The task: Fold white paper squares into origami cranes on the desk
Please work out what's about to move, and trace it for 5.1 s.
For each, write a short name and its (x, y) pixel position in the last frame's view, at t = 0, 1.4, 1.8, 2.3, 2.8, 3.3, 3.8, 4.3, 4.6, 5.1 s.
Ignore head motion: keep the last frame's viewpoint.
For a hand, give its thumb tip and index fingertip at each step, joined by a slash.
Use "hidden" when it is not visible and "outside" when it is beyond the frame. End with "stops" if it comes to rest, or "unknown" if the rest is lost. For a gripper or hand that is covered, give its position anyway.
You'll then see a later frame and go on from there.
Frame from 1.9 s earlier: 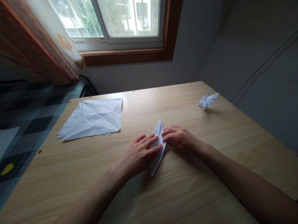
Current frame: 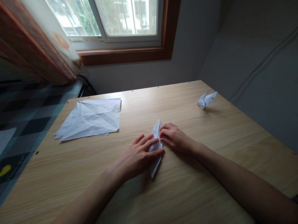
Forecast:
white folded-paper origami crane: (156, 147) (157, 145) (155, 142) (153, 146) (155, 143) (152, 142) (152, 144) (151, 142) (152, 143) (153, 144)
left hand: (154, 159)/(164, 152) (156, 168)/(166, 149) (154, 150)/(145, 125) (150, 139)/(152, 145) (156, 145)/(146, 135) (150, 140)/(145, 141) (150, 140)/(144, 145) (151, 140)/(146, 144) (150, 142)/(149, 146) (150, 143)/(149, 148)
right hand: (160, 139)/(161, 140) (162, 139)/(160, 129) (157, 141)/(159, 125) (155, 138)/(156, 140) (157, 135)/(157, 132) (157, 143)/(154, 133) (159, 145)/(152, 135) (158, 145)/(153, 137) (158, 148)/(154, 135) (156, 148)/(155, 136)

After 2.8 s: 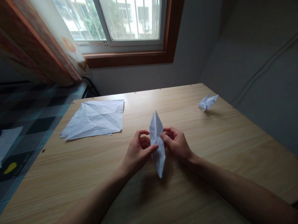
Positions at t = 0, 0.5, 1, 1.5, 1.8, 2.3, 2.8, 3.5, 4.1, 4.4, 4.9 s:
white folded-paper origami crane: (157, 143) (155, 142) (155, 144) (154, 143) (155, 143) (156, 144) (157, 149) (155, 145) (155, 146) (177, 140) (157, 145)
left hand: (158, 145)/(149, 135) (153, 141)/(148, 142) (153, 140)/(147, 145) (154, 140)/(149, 145) (153, 142)/(152, 146) (153, 143)/(152, 148) (156, 144)/(154, 146) (154, 142)/(148, 142) (154, 144)/(153, 145) (146, 139)/(144, 137) (154, 145)/(151, 140)
right hand: (160, 135)/(160, 133) (159, 143)/(157, 134) (161, 145)/(155, 136) (160, 146)/(156, 137) (160, 148)/(156, 136) (158, 149)/(157, 136) (157, 145)/(159, 134) (155, 144)/(158, 137) (155, 151)/(156, 148) (167, 137)/(168, 137) (161, 147)/(157, 151)

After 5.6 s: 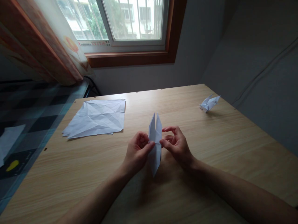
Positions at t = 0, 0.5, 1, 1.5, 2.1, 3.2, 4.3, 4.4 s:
white folded-paper origami crane: (155, 144) (157, 150) (157, 151) (156, 150) (158, 147) (158, 147) (154, 148) (154, 144)
left hand: (155, 143)/(147, 143) (155, 142)/(151, 142) (155, 143)/(149, 141) (154, 141)/(148, 140) (153, 151)/(157, 141) (156, 142)/(153, 142) (153, 139)/(149, 131) (153, 141)/(146, 125)
right hand: (161, 142)/(166, 133) (159, 147)/(163, 140) (160, 148)/(162, 141) (160, 145)/(163, 139) (168, 147)/(160, 138) (160, 143)/(165, 135) (159, 150)/(155, 146) (160, 149)/(157, 146)

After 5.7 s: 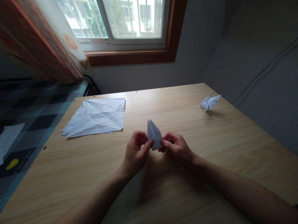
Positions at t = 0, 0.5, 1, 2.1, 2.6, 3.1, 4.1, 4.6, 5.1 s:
white folded-paper origami crane: (154, 136) (156, 140) (156, 145) (158, 136) (157, 136) (161, 136) (157, 148) (156, 146) (157, 138)
left hand: (152, 141)/(146, 139) (155, 142)/(146, 135) (155, 143)/(153, 145) (162, 150)/(158, 143) (157, 144)/(156, 142) (155, 144)/(156, 143) (154, 145)/(154, 157) (154, 146)/(153, 154) (143, 139)/(138, 135)
right hand: (159, 141)/(162, 144) (159, 141)/(163, 144) (159, 142)/(162, 146) (159, 148)/(162, 141) (159, 145)/(163, 134) (161, 142)/(161, 138) (162, 150)/(162, 151) (161, 150)/(165, 152) (170, 133)/(170, 141)

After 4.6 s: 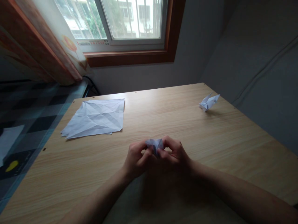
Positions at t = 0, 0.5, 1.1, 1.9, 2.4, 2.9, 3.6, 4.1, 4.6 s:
white folded-paper origami crane: (155, 146) (156, 139) (156, 129) (149, 142) (148, 141) (149, 142) (153, 140) (157, 149) (155, 151)
left hand: (153, 147)/(152, 155) (142, 140)/(137, 136) (137, 130)/(134, 129) (155, 144)/(147, 132) (145, 136)/(145, 137) (149, 138)/(149, 142) (147, 142)/(139, 129) (158, 149)/(159, 143) (157, 145)/(157, 150)
right hand: (160, 150)/(164, 152) (169, 133)/(169, 142) (174, 124)/(173, 131) (161, 143)/(162, 153) (156, 155)/(163, 165) (161, 151)/(159, 141) (161, 143)/(162, 146) (165, 143)/(165, 146) (164, 145)/(157, 141)

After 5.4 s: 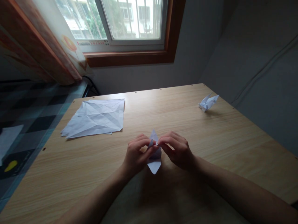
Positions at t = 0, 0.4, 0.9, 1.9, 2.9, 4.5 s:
white folded-paper origami crane: (154, 152) (153, 153) (159, 152) (153, 136) (154, 129) (195, 104)
left hand: (157, 145)/(156, 150) (155, 146)/(154, 153) (161, 152)/(154, 146) (152, 139)/(145, 123) (133, 127)/(125, 126) (136, 129)/(131, 125)
right hand: (162, 144)/(159, 148) (162, 147)/(158, 144) (162, 142)/(163, 147) (160, 142)/(163, 135) (171, 125)/(178, 134) (202, 110)/(210, 112)

